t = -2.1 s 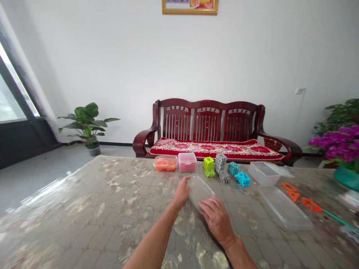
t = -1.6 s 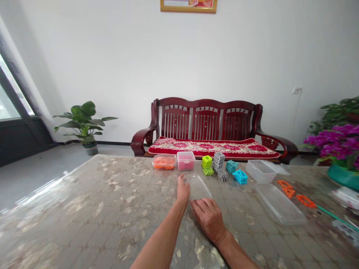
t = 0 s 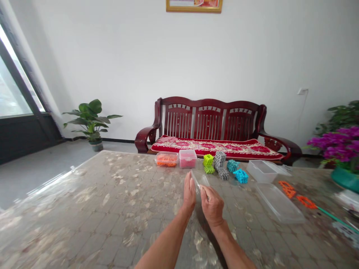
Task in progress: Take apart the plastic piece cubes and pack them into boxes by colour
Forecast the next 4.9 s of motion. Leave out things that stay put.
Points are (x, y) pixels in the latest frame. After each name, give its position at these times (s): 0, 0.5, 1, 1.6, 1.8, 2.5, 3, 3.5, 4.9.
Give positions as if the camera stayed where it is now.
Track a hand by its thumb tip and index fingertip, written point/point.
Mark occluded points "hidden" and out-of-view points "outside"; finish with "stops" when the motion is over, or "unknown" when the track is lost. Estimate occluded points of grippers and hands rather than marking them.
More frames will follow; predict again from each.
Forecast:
clear rounded plastic box: (199, 188) (198, 189) (193, 192) (189, 190) (187, 189) (190, 186) (182, 179) stops
clear plastic lid: (200, 181) (200, 179) (204, 177) (220, 188) (230, 192) stops
darker green cube: (209, 170) (209, 170) (209, 170) (209, 170) (209, 170) (209, 170) (209, 170) (208, 169) (204, 192)
left hand: (191, 179)/(191, 173) (193, 181)/(192, 174) (186, 186)/(181, 172) (178, 175)/(179, 169) (173, 180)/(178, 175) (178, 179)/(180, 171) (170, 176)/(170, 168) (172, 173)/(173, 169) (169, 175)/(170, 171)
right hand: (204, 189)/(200, 187) (204, 187)/(200, 185) (213, 181)/(209, 178) (227, 200)/(221, 193) (221, 201)/(218, 199) (221, 193)/(217, 182) (208, 174)/(213, 165) (206, 171)/(213, 164) (209, 167)/(199, 153)

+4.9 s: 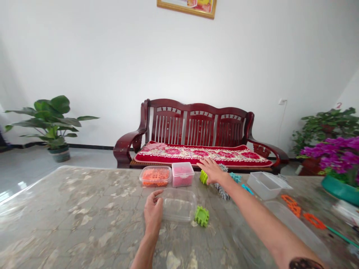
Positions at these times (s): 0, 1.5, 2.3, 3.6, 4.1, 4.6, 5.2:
clear rounded plastic box: (178, 205) (180, 206) (181, 207) (184, 214) (180, 214) (179, 223) (177, 235)
lime green cube: (204, 176) (205, 179) (206, 198) (235, 232) stops
small green gear piece: hidden hidden hidden (205, 185) (204, 191) (203, 198) hidden
left hand: (161, 200)/(162, 192) (163, 200)/(164, 193) (163, 199)/(166, 192) (166, 208)/(167, 198) (160, 211)/(162, 200) unknown
right hand: (209, 184)/(197, 166) (207, 185)/(202, 181) (211, 206)/(205, 200) (205, 188)/(202, 183) unknown

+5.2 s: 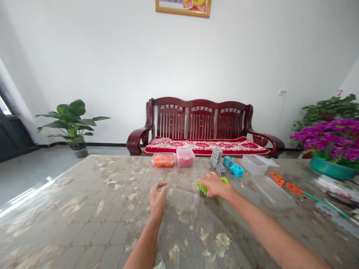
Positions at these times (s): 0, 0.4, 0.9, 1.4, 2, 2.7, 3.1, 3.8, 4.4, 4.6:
clear rounded plastic box: (182, 197) (180, 194) (178, 197) (179, 192) (183, 193) (187, 198) (187, 199) (189, 197) (184, 200) (184, 199)
darker green cube: (203, 188) (196, 185) (186, 190) (202, 185) (208, 190) stops
lime square frame piece: hidden hidden hidden hidden hidden (200, 190) (189, 200) stops
lime square frame piece: hidden hidden hidden hidden hidden hidden hidden hidden (188, 192) (183, 198)
left hand: (164, 189)/(166, 184) (167, 187)/(171, 179) (169, 194)/(174, 186) (163, 193)/(166, 183) (168, 190)/(170, 185) (173, 191)/(177, 188) stops
right hand: (209, 194)/(200, 185) (196, 192)/(190, 179) (186, 196)/(182, 183) (205, 186)/(201, 176) (224, 189)/(219, 175) (199, 196)/(194, 184) (196, 187)/(191, 180) (224, 189)/(217, 177) (188, 198)/(184, 186) (188, 194)/(182, 190)

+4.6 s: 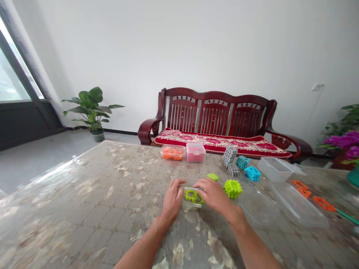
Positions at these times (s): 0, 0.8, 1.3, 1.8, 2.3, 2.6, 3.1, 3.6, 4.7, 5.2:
clear rounded plastic box: (192, 197) (192, 196) (197, 196) (198, 196) (197, 196) (199, 196) (200, 195) (200, 195) (198, 194) (194, 190)
lime piece with round hole: hidden hidden hidden hidden (212, 191) (208, 197) stops
long clear plastic box: (300, 205) (300, 205) (300, 205) (300, 205) (300, 205) (300, 205) (300, 205) (300, 205) (300, 205) (311, 204)
left hand: (181, 188)/(186, 184) (181, 188)/(186, 184) (182, 188)/(186, 184) (182, 188)/(186, 184) (182, 188)/(186, 184) (187, 190)/(188, 181) (196, 205)/(194, 182) (198, 207)/(194, 182) (193, 204)/(189, 175) (189, 197)/(184, 172)
right hand: (197, 192)/(191, 187) (205, 197)/(196, 200) (234, 191)/(225, 176) (237, 190)/(228, 176) (212, 197)/(202, 184) (227, 191)/(217, 178) (238, 192)/(229, 178) (235, 191)/(228, 176) (220, 179)/(214, 175) (254, 217)/(244, 216)

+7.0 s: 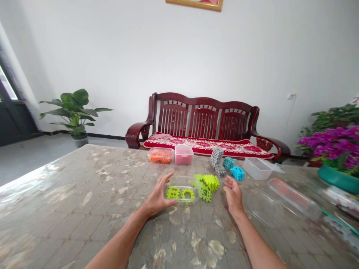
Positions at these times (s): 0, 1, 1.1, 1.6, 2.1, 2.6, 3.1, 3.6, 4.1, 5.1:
lime gear piece: hidden hidden (210, 179) (188, 192) stops
right hand: (225, 186)/(227, 176) (212, 185)/(211, 172) (212, 183)/(211, 171) (196, 192)/(192, 180) (214, 184)/(211, 173) (213, 183)/(212, 171) (181, 193)/(178, 177) (209, 177)/(207, 169) (216, 186)/(211, 174) (189, 186)/(184, 180)

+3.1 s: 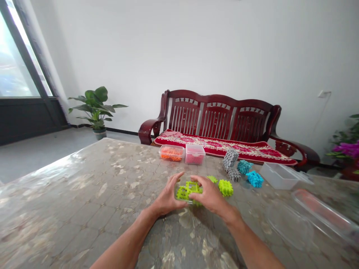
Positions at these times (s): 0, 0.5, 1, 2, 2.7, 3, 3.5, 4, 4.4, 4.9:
left hand: (187, 204)/(183, 173) (186, 204)/(183, 173) (186, 204)/(183, 173) (187, 205)/(184, 173) (187, 203)/(184, 173) (187, 204)/(184, 173) (187, 204)/(183, 173) (185, 198)/(180, 171) (185, 197)/(180, 171) (188, 204)/(185, 174)
right hand: (192, 195)/(189, 177) (222, 180)/(219, 171) (229, 190)/(224, 177) (200, 188)/(195, 181) (230, 192)/(223, 178) (226, 186)/(221, 172) (209, 195)/(202, 184) (221, 194)/(214, 186) (221, 203)/(211, 190) (217, 192)/(203, 178)

